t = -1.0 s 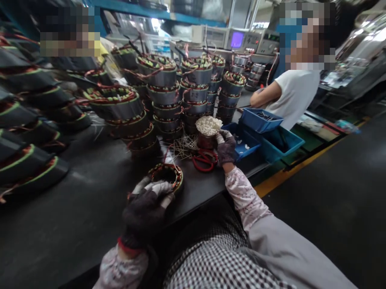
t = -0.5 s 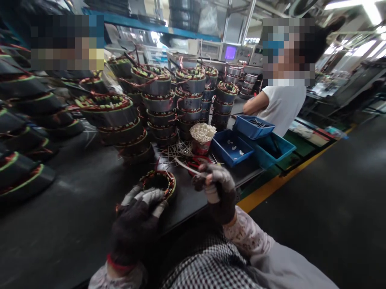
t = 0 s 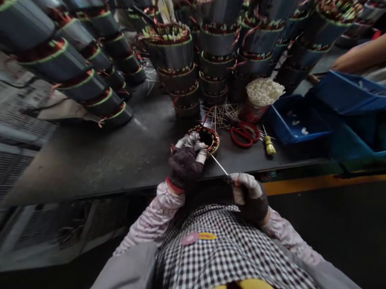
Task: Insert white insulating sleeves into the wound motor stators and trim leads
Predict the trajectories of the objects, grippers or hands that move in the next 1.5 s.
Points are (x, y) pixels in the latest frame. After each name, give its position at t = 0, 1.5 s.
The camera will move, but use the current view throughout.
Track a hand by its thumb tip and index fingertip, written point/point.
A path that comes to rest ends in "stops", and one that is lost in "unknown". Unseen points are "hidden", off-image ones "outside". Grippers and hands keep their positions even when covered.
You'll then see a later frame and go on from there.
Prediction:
left hand: (203, 149)/(202, 144) (208, 150)/(210, 146)

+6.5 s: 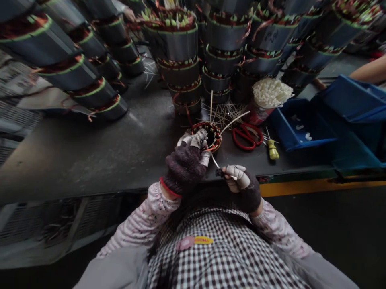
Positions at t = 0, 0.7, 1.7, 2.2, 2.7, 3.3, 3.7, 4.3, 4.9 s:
red-handled scissors: (246, 136) (246, 136) (246, 136) (246, 136) (246, 136) (246, 136) (245, 142) (250, 153) (242, 158)
thin white sleeve strip: (215, 162) (207, 144) (212, 148) (214, 148) (211, 147) (230, 143) (223, 156) stops
right hand: (227, 178)/(223, 169) (213, 163)/(209, 159) (212, 152)/(213, 152) (214, 151)/(210, 150) (215, 157)/(218, 156) (240, 119)/(235, 116) (242, 141)/(246, 133) (240, 158)/(244, 157) (239, 166)/(242, 145)

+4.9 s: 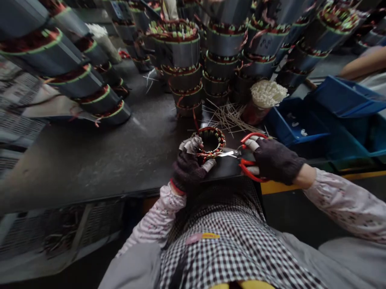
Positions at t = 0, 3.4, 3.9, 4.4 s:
copper-wound motor stator: hidden (185, 144) (199, 144) (204, 146)
red-handled scissors: (244, 156) (233, 140) (241, 138) (241, 138)
left hand: (213, 160)/(200, 141) (195, 157)/(189, 144) (180, 164)/(184, 147) (198, 155)/(199, 153)
right hand: (242, 163)/(244, 144) (233, 137)/(234, 138) (199, 159)/(195, 145) (260, 117)/(262, 118)

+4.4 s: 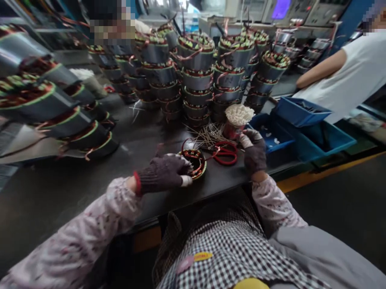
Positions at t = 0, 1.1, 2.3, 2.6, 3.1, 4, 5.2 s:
thin white sleeve strip: hidden (215, 188) (203, 176) (201, 176) (198, 175) hidden (207, 141)
left hand: (186, 176)/(187, 173) (198, 172)/(196, 171) (196, 171)/(194, 164) (198, 172)/(197, 172) (200, 173)/(201, 173) (190, 185)/(190, 175) (199, 173)/(203, 171)
right hand: (236, 135)/(238, 134) (228, 209)/(229, 206) (209, 190)/(206, 187) (206, 179)/(207, 177) (202, 175)/(197, 174) (205, 172)/(212, 151) (249, 120)/(250, 122)

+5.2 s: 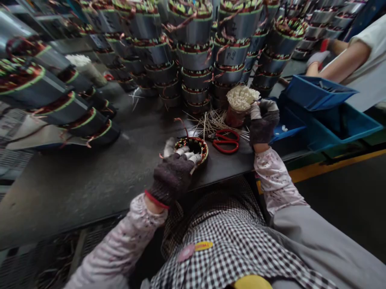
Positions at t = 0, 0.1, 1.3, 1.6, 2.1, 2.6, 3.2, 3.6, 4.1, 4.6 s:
thin white sleeve strip: hidden hidden (214, 171) (209, 165) (206, 162) (205, 162) (199, 157) (200, 156) (200, 156) (195, 151)
left hand: (197, 160)/(202, 158) (195, 160)/(201, 159) (197, 167)/(193, 154) (196, 156)/(194, 152) (200, 157)/(199, 157) (198, 157)/(198, 156) (198, 156)/(200, 155) stops
right hand: (254, 103)/(255, 105) (258, 103)/(258, 106) (221, 191)/(226, 188) (210, 165)/(211, 164) (217, 165)/(208, 164) (216, 165)/(213, 166) (201, 160)/(203, 158) (202, 158)/(205, 157) (200, 158)/(196, 158) (200, 162)/(198, 163)

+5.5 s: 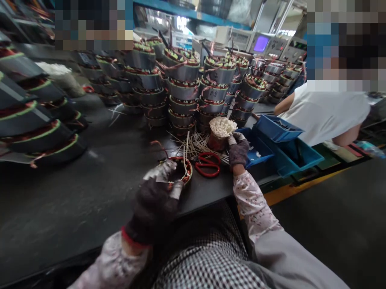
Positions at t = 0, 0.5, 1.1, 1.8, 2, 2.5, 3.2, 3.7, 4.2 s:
red-handled scissors: (206, 164) (206, 164) (206, 164) (206, 164) (206, 164) (206, 164) (206, 164) (218, 177) (208, 172)
thin white sleeve strip: hidden hidden (188, 190) (186, 184) (185, 179) (188, 181) (201, 165) (196, 168) (196, 168)
left hand: (178, 182)/(185, 167) (171, 189)/(178, 174) (178, 175)/(179, 169) (181, 180)/(184, 177) (181, 180)/(184, 176) (181, 180)/(184, 175) (184, 184)/(182, 185) (176, 193)/(169, 178) (176, 194)/(166, 179)

